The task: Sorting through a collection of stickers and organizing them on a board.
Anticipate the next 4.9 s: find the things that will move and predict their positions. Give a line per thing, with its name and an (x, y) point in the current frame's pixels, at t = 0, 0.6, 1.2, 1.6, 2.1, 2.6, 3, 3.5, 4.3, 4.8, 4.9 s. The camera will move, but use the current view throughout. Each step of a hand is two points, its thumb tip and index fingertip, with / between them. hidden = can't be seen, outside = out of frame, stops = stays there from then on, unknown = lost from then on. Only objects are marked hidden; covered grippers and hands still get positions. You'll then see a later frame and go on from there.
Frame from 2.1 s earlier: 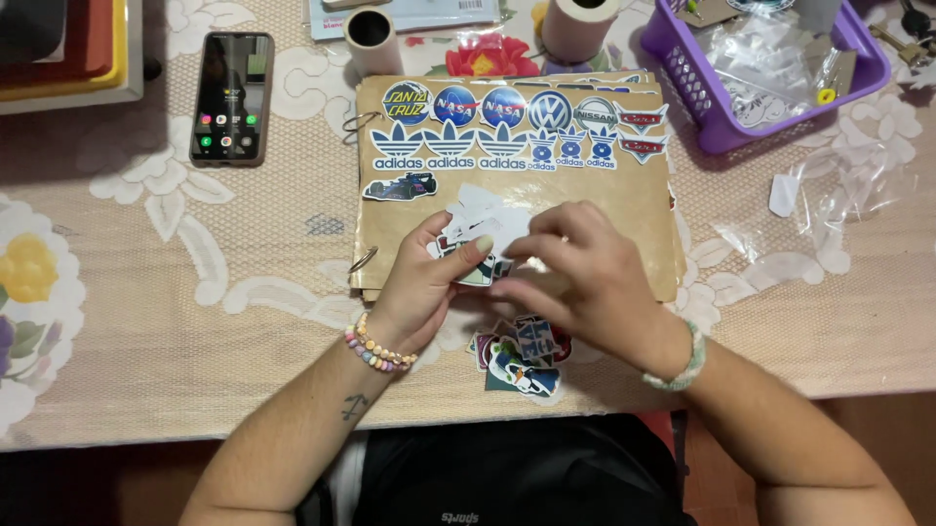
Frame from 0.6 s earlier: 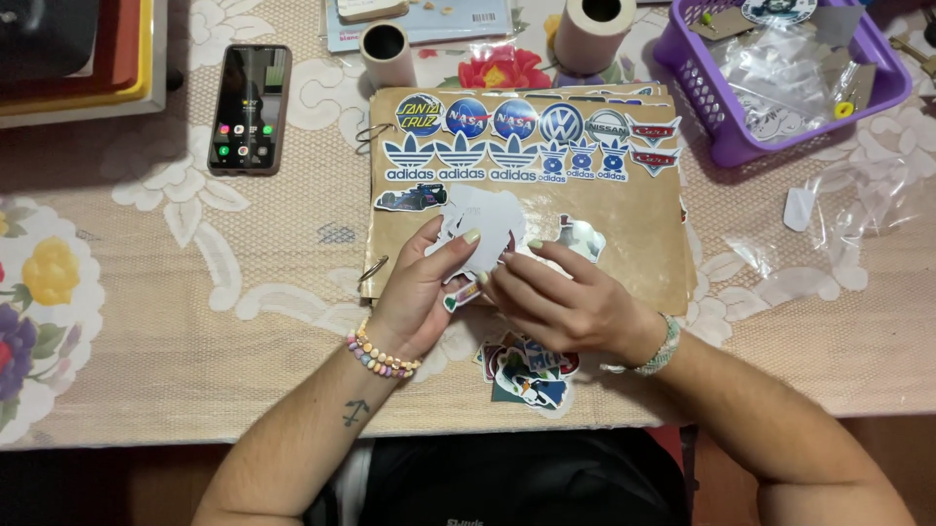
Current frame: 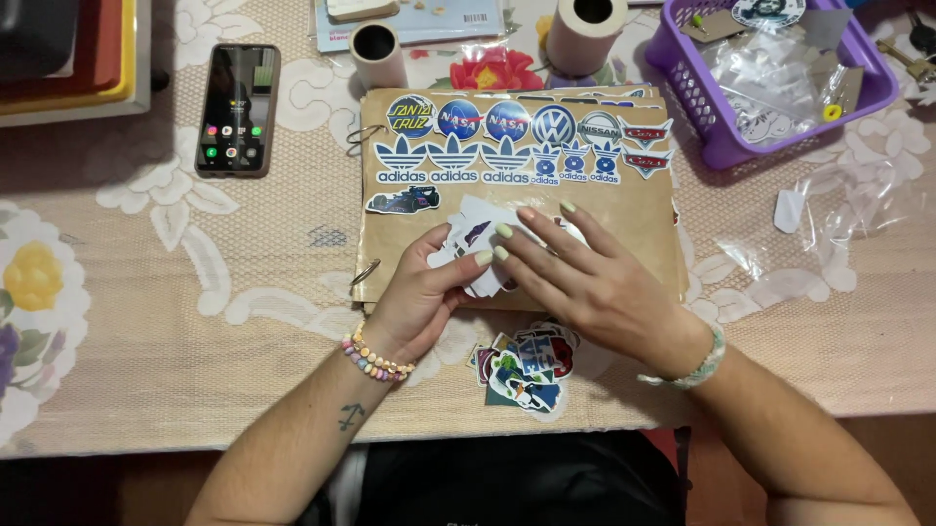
stack of stickers: (480, 244) (483, 245) (477, 236) (474, 232) (472, 232) (480, 240) (477, 254) (492, 255) stops
green square sticker with orange logo: hidden (533, 255) (585, 222) (595, 219) stops
purple figure sticker: (477, 234) (482, 233) (476, 228) (473, 225) (469, 225) (483, 236) (497, 222) (563, 227) (560, 227) (560, 227) hidden
small maroon sticker: hidden hidden (530, 304) (531, 303) (546, 294) (564, 256) (562, 263) stops
left hand: (489, 252)/(482, 228) (479, 246)/(474, 232) (479, 241)/(467, 227) (478, 235)/(458, 222) (474, 238)/(455, 226) (487, 249)/(473, 233) (505, 266)/(493, 246) (509, 272)/(500, 247) (512, 273)/(498, 255) (507, 271)/(495, 252) (514, 276)/(501, 257)
right hand: (526, 267)/(506, 254) (557, 257)/(546, 252) (598, 240)/(607, 198) (563, 303)/(543, 286) (553, 295)/(544, 279) (550, 257)/(555, 232) (509, 247)/(513, 229) (569, 235)/(568, 218) (582, 264)/(587, 254) (579, 261)/(573, 228) (537, 275)/(546, 234)

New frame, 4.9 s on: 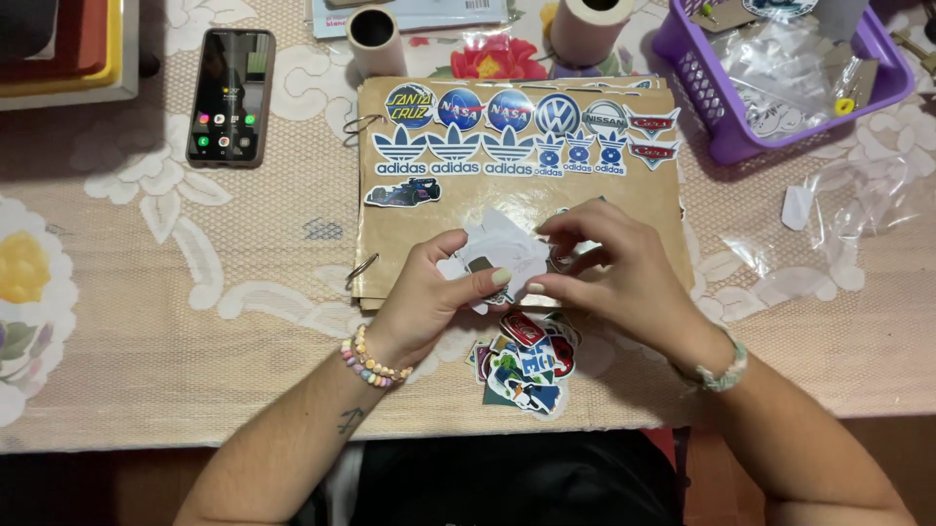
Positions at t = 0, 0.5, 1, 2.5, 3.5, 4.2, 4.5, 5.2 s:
stack of stickers: (494, 259) (495, 255) (493, 248) (396, 180) (462, 226) (464, 224) (466, 228) (468, 231)
dark race car sticker: hidden hidden (536, 247) (472, 189) (478, 180) stops
green alien sticker: hidden hidden hidden hidden (579, 234) (599, 205) stops
left hand: (515, 274)/(502, 254) (511, 269)/(501, 252) (497, 255)/(487, 238) (394, 184)/(379, 176) (473, 225)/(457, 217) (458, 225)/(454, 217) (461, 223)/(464, 214) (465, 230)/(468, 215)
right hand: (539, 273)/(548, 231) (542, 266)/(537, 224) (570, 256)/(570, 197) (509, 185)/(495, 185) (608, 256)/(597, 258) (483, 279)/(464, 271) (488, 280)/(475, 271) (625, 223)/(621, 226)

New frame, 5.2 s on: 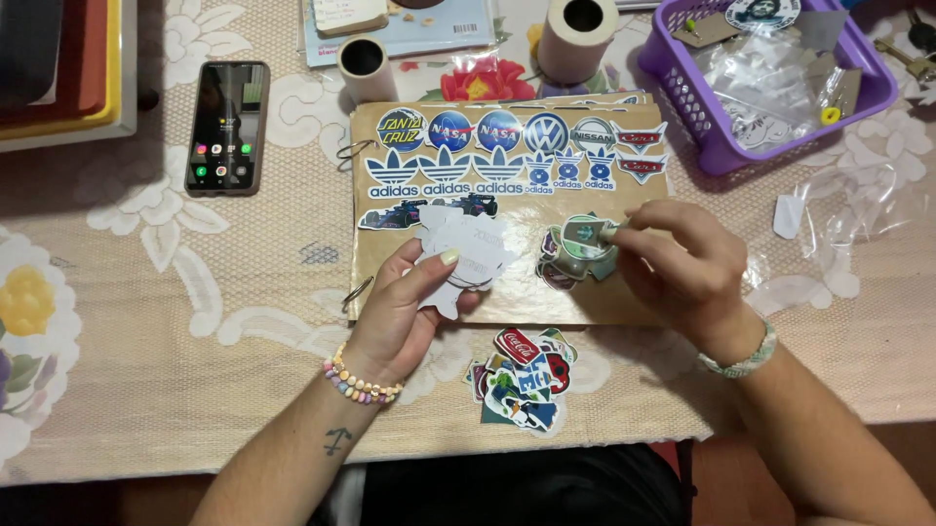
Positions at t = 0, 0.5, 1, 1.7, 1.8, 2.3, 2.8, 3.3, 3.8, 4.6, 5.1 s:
stack of stickers: (459, 254) (471, 262) (458, 249) (477, 264) (471, 264) (464, 256) (475, 265) (477, 266) (473, 263) (474, 270) (466, 266)
yellow smiley sticker: hidden (502, 269) (561, 272) (577, 250) (579, 247) (589, 233) hidden hidden hidden hidden hidden
round Volkswagen sticker: hidden hidden hidden hidden hidden hidden hidden (506, 271) (592, 262) (590, 265) (588, 268)
left hand: (456, 254)/(460, 238) (481, 273)/(475, 250) (466, 260)/(455, 241) (487, 283)/(474, 265) (490, 281)/(476, 264) (485, 271)/(471, 251) (497, 286)/(481, 268) (504, 289)/(484, 276) (501, 279)/(485, 258) (505, 291)/(483, 278) (497, 278)/(474, 265)
right hand: (614, 243)/(610, 246) (514, 269)/(514, 226) (580, 301)/(584, 295) (513, 280)/(521, 241) (508, 276)/(515, 246) (611, 257)/(614, 244) (518, 278)/(530, 238) (514, 271)/(519, 246) (595, 297)/(597, 286) (504, 284)/(514, 281) (599, 253)/(590, 248)

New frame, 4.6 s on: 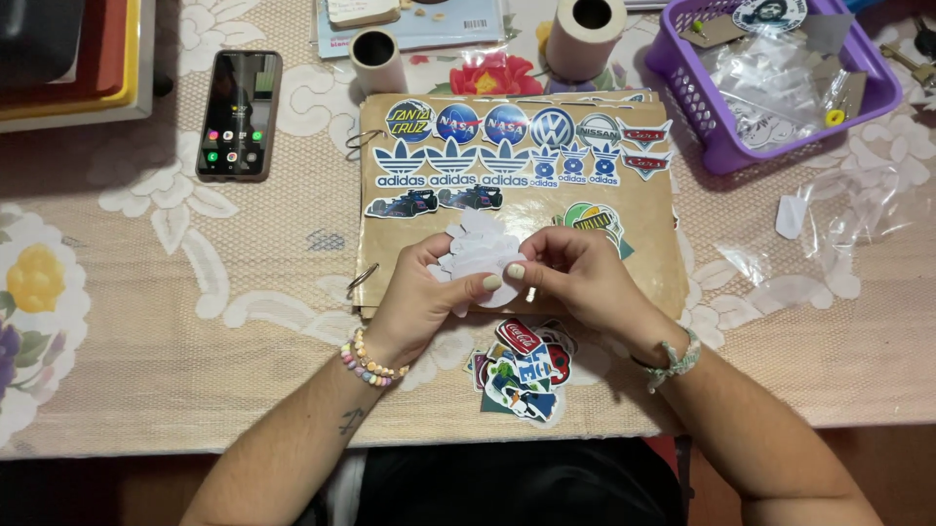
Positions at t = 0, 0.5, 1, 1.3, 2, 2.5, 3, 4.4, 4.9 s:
round blue-gray sticker: hidden hidden hidden hidden (532, 249) (591, 250) hidden hidden hidden
left hand: (510, 279)/(489, 267) (503, 265)/(480, 253) (508, 278)/(489, 264) (513, 282)/(490, 273) (510, 264)/(486, 257) (510, 276)/(486, 265) (511, 276)/(485, 267) (497, 260)/(477, 249) (502, 263)/(481, 249)
right hand: (509, 274)/(519, 272) (604, 245)/(595, 239) (565, 268)/(553, 243) (510, 281)/(522, 255) (553, 259)/(559, 250) (599, 244)/(603, 234) (549, 270)/(554, 260) (579, 261)/(582, 251) (544, 278)/(553, 253)

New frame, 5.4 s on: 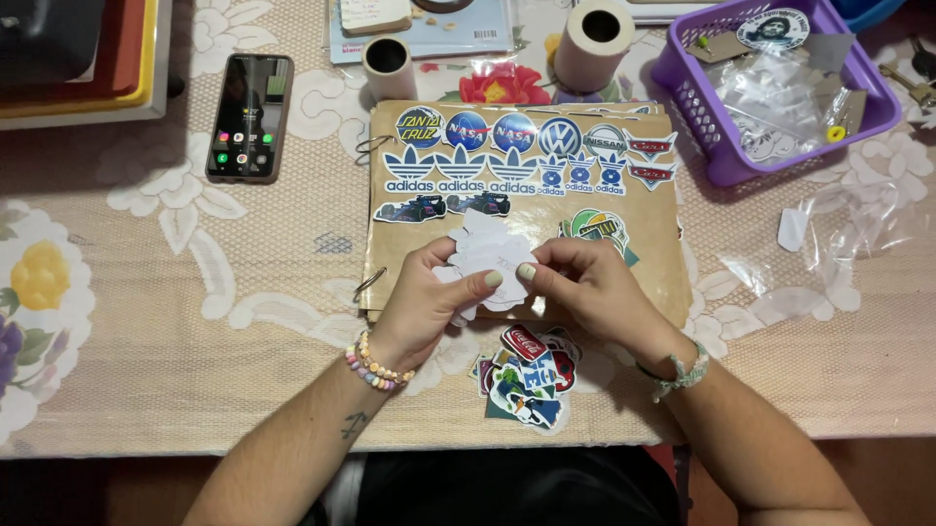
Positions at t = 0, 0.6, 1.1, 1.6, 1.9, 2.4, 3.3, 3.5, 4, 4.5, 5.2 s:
round gray emblem sticker: (507, 278) (599, 262) (594, 262) (590, 261) hidden hidden hidden hidden hidden hidden hidden
left hand: (509, 270)/(493, 258) (509, 270)/(495, 255) (514, 284)/(494, 277) (514, 275)/(494, 269) (514, 273)/(494, 265) (511, 275)/(492, 268) (513, 273)/(494, 261) (515, 280)/(492, 272) (508, 271)/(484, 264) (513, 269)/(491, 259) (514, 282)/(486, 274)
right hand: (521, 278)/(519, 282) (636, 276)/(620, 255) (516, 290)/(524, 285) (629, 277)/(612, 245) (556, 287)/(548, 258) (513, 286)/(523, 279) (557, 296)/(563, 271) (509, 294)/(526, 274) (600, 262)/(597, 254) (533, 288)/(540, 266) (544, 264)/(534, 259)

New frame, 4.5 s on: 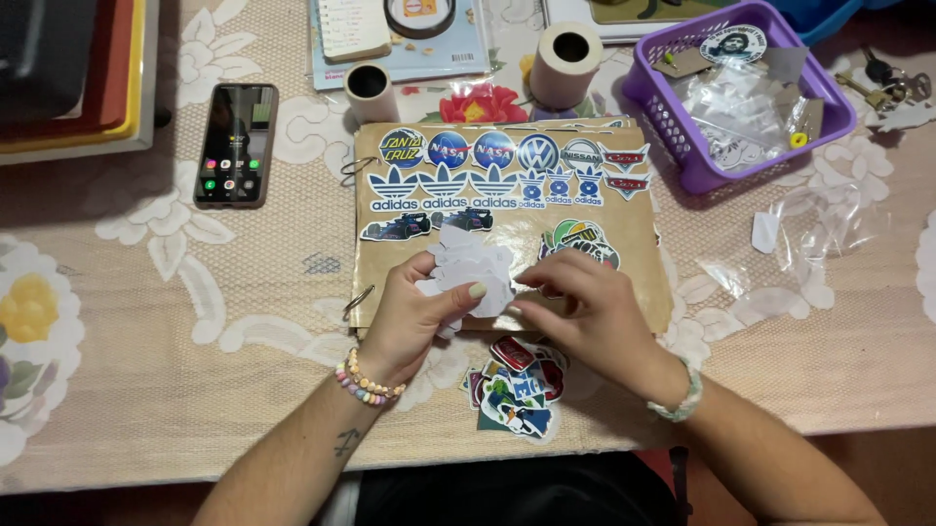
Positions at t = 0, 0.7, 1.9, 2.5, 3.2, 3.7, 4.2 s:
left hand: (495, 280)/(474, 271) (497, 292)/(470, 286) (515, 299)/(488, 288) (501, 296)/(481, 279) (492, 286)/(474, 274) (494, 294)/(480, 273) (501, 306)/(485, 276)
right hand: (516, 298)/(521, 276) (525, 274)/(516, 269) (547, 315)/(539, 312) (528, 318)/(524, 298) (597, 269)/(590, 261) (493, 278)/(494, 260) (500, 269)/(508, 266)

